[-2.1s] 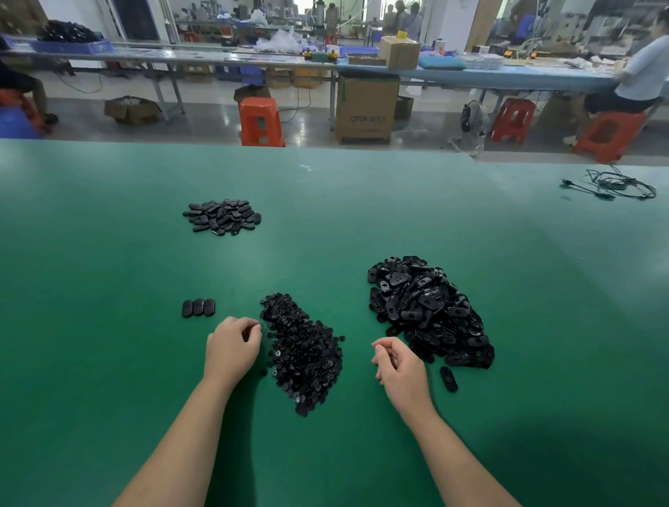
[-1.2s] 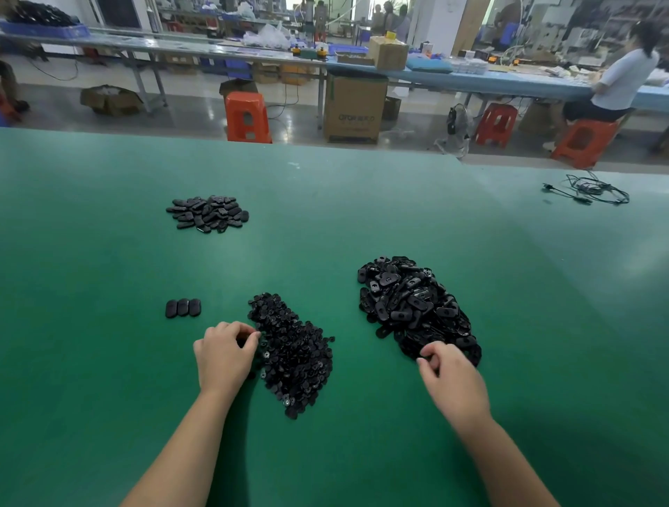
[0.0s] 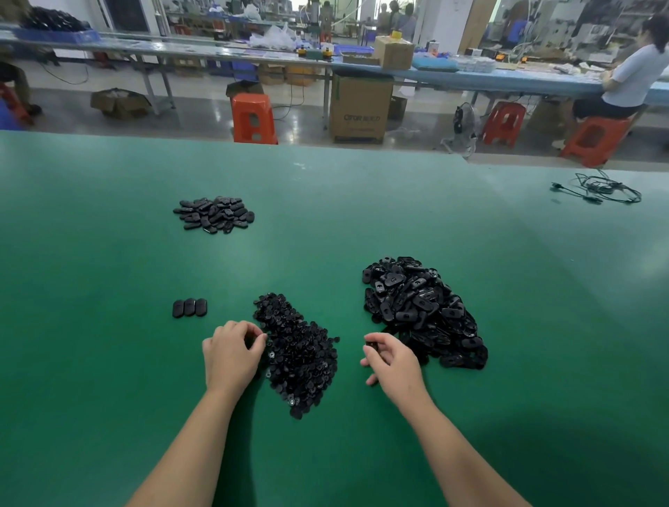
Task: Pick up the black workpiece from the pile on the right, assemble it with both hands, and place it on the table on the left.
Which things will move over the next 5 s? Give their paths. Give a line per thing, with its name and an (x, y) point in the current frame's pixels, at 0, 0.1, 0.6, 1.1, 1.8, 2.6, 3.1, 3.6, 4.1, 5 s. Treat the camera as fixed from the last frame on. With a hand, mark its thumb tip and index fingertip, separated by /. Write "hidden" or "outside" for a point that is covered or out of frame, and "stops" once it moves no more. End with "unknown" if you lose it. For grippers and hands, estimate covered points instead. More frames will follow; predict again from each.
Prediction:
left hand: (262, 333)/(259, 339) (263, 335)/(261, 339) (259, 334)/(261, 338) (260, 337)/(263, 336) (260, 336)/(262, 338) (242, 329)/(248, 325) (296, 322)/(301, 319) (356, 342)/(356, 342) (361, 342)/(365, 345) (369, 347)/(366, 346)
right hand: (367, 349)/(364, 341) (369, 352)/(366, 337) (371, 352)/(367, 344) (374, 348)/(377, 346) (375, 347)/(370, 350) (378, 349)/(372, 341) stops

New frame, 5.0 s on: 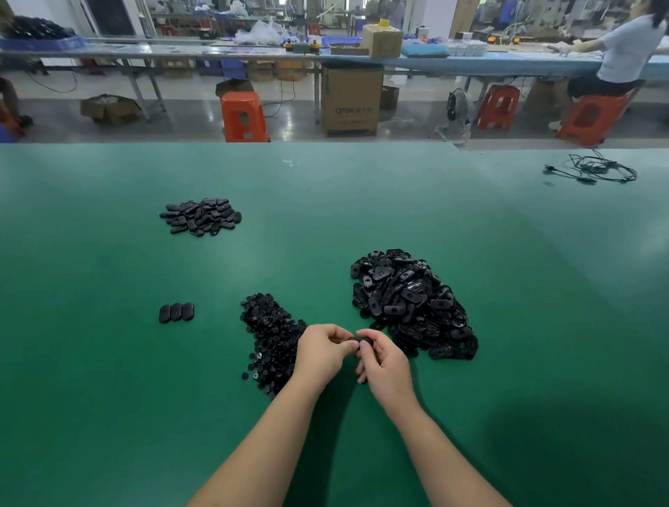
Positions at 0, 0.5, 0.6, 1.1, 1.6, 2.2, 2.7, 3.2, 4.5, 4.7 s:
black oval plastic shell: (363, 341) (362, 341) (363, 342) (366, 340) (364, 341) (258, 309) (208, 321) (197, 309) stops
left hand: (356, 343)/(352, 342) (354, 343)/(351, 345) (355, 344)/(351, 346) (359, 342)/(354, 344) (355, 345)/(357, 343) (260, 314)/(254, 309) (209, 334)/(204, 328) (202, 325)/(195, 311) (244, 340)/(248, 339) (243, 339)/(246, 338)
right hand: (363, 344)/(354, 338) (363, 346)/(353, 339) (364, 345)/(354, 339) (365, 344)/(357, 340) (365, 341)/(359, 341) (365, 341)/(358, 334) (363, 341)/(355, 338) (361, 342)/(352, 343) (357, 347)/(350, 346) (364, 327)/(361, 326)

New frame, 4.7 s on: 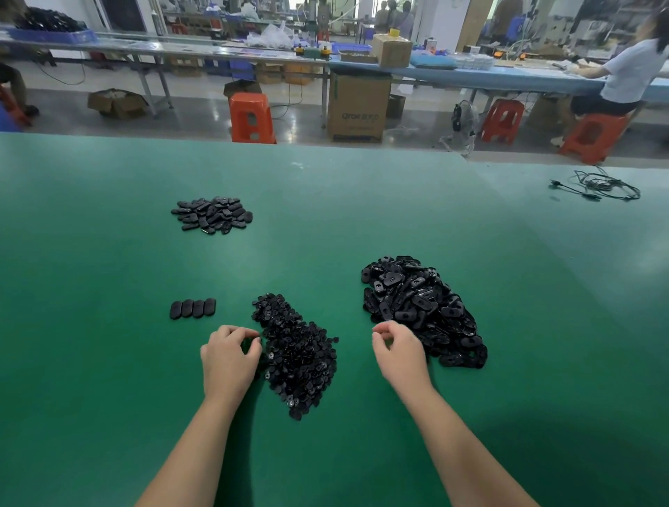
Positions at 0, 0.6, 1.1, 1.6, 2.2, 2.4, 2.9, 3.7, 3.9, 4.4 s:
black oval plastic shell: (386, 312) (384, 308) (378, 305) (368, 339) (366, 342) (359, 343) (356, 346) (359, 345) stops
left hand: (255, 339)/(258, 338) (255, 340)/(258, 342) (253, 339)/(256, 340) (252, 339)/(258, 335) (252, 341)/(261, 335) (253, 338)/(257, 331) (308, 332)/(314, 328) (347, 343)/(353, 344) (349, 342)/(353, 342) (355, 345)/(355, 347)
right hand: (376, 332)/(373, 331) (382, 307)/(395, 304) (373, 301)/(378, 300) (368, 350)/(364, 340) (365, 351)/(360, 339) (361, 352)/(353, 335) (361, 351)/(358, 347) (360, 353)/(353, 343) (361, 354)/(354, 343) (365, 348)/(357, 349)

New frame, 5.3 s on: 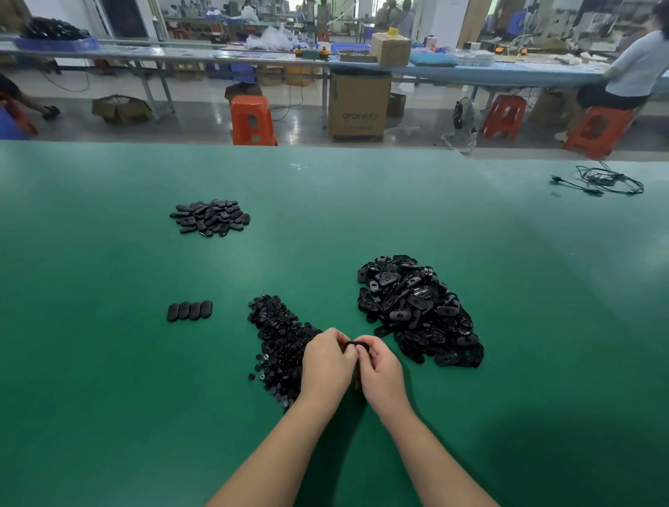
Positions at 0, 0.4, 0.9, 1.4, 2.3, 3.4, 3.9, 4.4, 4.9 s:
black oval plastic shell: (359, 346) (359, 345) (323, 325) (222, 325) (216, 307) stops
left hand: (347, 343)/(346, 342) (346, 343)/(350, 339) (316, 333)/(316, 322) (225, 331)/(215, 328) (223, 327)/(225, 316) (250, 336)/(253, 337) (255, 336)/(257, 338) (250, 335)/(254, 328) (247, 335)/(247, 327)
right hand: (358, 349)/(351, 346) (359, 347)/(355, 346) (362, 344)/(357, 337) (358, 346)/(351, 342) (354, 347)/(346, 351) (352, 349)/(345, 354) (351, 351)/(343, 355) (388, 317)/(384, 313) (401, 315)/(402, 310)

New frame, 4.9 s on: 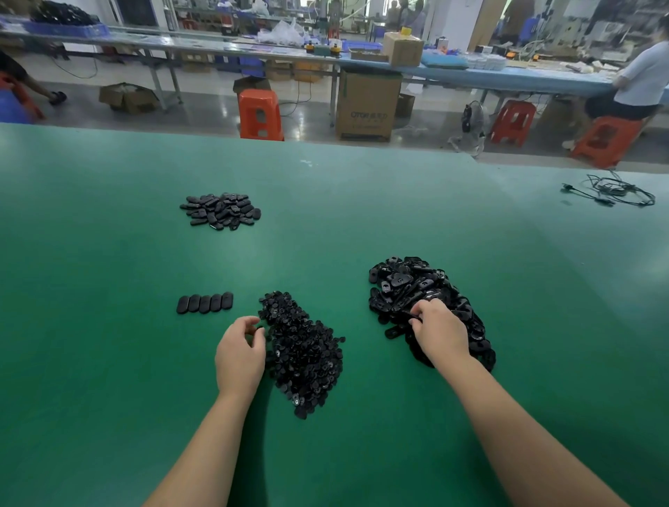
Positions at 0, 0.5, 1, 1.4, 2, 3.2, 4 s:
black oval plastic shell: (415, 316) (370, 339) stops
left hand: (258, 331)/(258, 322) (262, 333)/(269, 325) (266, 332)/(271, 329) (316, 333)/(324, 323) (364, 343)/(372, 343) (368, 342)/(362, 330) (366, 339)/(365, 341)
right hand: (413, 317)/(414, 312) (372, 339)/(369, 340) (377, 345)/(372, 341) stops

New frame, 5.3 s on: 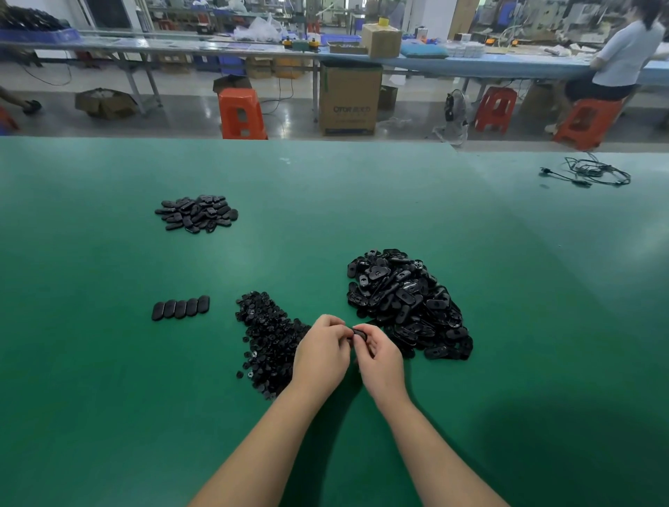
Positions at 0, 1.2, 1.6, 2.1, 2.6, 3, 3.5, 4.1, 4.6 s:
black oval plastic shell: (359, 335) (358, 335) (358, 334) (356, 336) (357, 337) (357, 334) (358, 333) (248, 299) (220, 314)
left hand: (344, 333)/(350, 330) (349, 338)/(348, 341) (350, 337)/(349, 339) (346, 340)/(353, 339) (346, 340)/(351, 343) (346, 335)/(354, 339) (344, 334)/(353, 335) (249, 301)/(242, 302) (222, 320)/(215, 315)

